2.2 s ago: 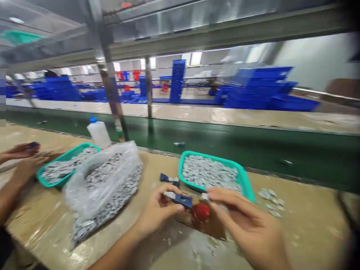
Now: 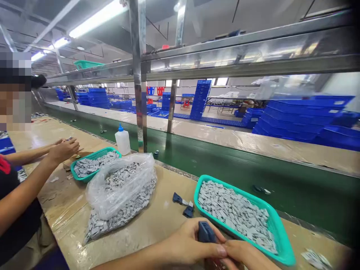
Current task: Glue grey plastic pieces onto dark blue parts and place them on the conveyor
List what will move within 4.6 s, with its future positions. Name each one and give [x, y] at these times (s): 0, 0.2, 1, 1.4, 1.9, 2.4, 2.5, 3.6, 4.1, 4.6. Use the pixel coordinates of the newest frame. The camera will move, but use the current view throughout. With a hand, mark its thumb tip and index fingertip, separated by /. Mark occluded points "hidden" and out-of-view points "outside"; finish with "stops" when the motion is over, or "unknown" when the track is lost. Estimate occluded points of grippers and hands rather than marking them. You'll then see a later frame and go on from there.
dark blue part with grey tip: [206, 233] [200, 251] [190, 224] [217, 255] [214, 251] [206, 240] [208, 240] [178, 164] stops
dark blue part with grey tip: [262, 190] [262, 190] [262, 190] [262, 190] [262, 190] [262, 190] [262, 190] [191, 165] [196, 189] outside
small grey plastic piece: hidden hidden outside [247, 269] [217, 255] hidden hidden hidden hidden hidden
left hand: [229, 255]/[222, 240] outside/[213, 266] [191, 229]/[190, 223] [218, 266]/[215, 251] [217, 261]/[212, 243] [210, 240]/[200, 212] [213, 243]/[200, 212] [195, 159]/[193, 157] unknown

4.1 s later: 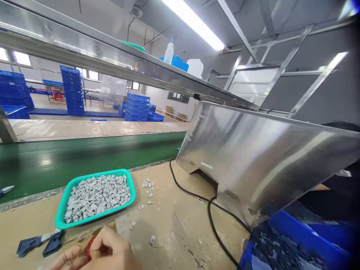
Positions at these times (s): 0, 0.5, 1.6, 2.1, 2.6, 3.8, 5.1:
dark blue part with grey tip: [40, 207] outside outside outside outside [4, 211] outside
dark blue part with grey tip: [31, 244] [31, 244] [31, 244] [31, 244] [31, 244] [31, 244] outside
small grey plastic piece: hidden hidden [109, 233] [104, 229] [97, 229] hidden hidden
right hand: outside/[70, 263] outside [115, 226]/[110, 237] [112, 225]/[106, 230] [104, 232]/[98, 236] [113, 192]/[105, 191] [85, 258]/[68, 268]

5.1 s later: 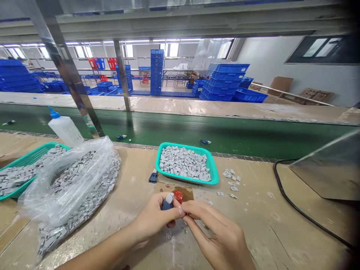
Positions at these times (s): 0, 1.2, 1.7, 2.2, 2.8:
dark blue part with grey tip: [121, 137] hidden [142, 188] [159, 202] [167, 213]
dark blue part with grey tip: [168, 202] hidden [113, 191] [126, 217] [126, 238]
left hand: [185, 207]/[178, 210] [126, 124]/[126, 123] [131, 191]/[128, 189] [139, 205]/[146, 210] [140, 219]/[154, 226]

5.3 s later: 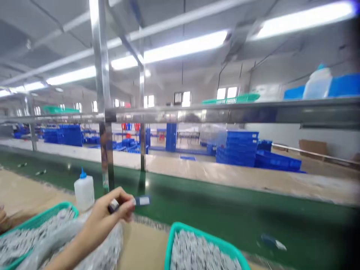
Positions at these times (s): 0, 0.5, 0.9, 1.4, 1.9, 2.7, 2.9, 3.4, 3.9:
dark blue part with grey tip: [141, 201] [140, 114] hidden hidden hidden hidden hidden hidden hidden
dark blue part with grey tip: [114, 205] hidden hidden hidden outside hidden outside outside outside
dark blue part with grey tip: [188, 226] [188, 226] [130, 190] outside outside stops
left hand: [133, 197]/[131, 201] [140, 118]/[143, 115] [140, 186]/[140, 182] outside/[150, 265] outside unknown

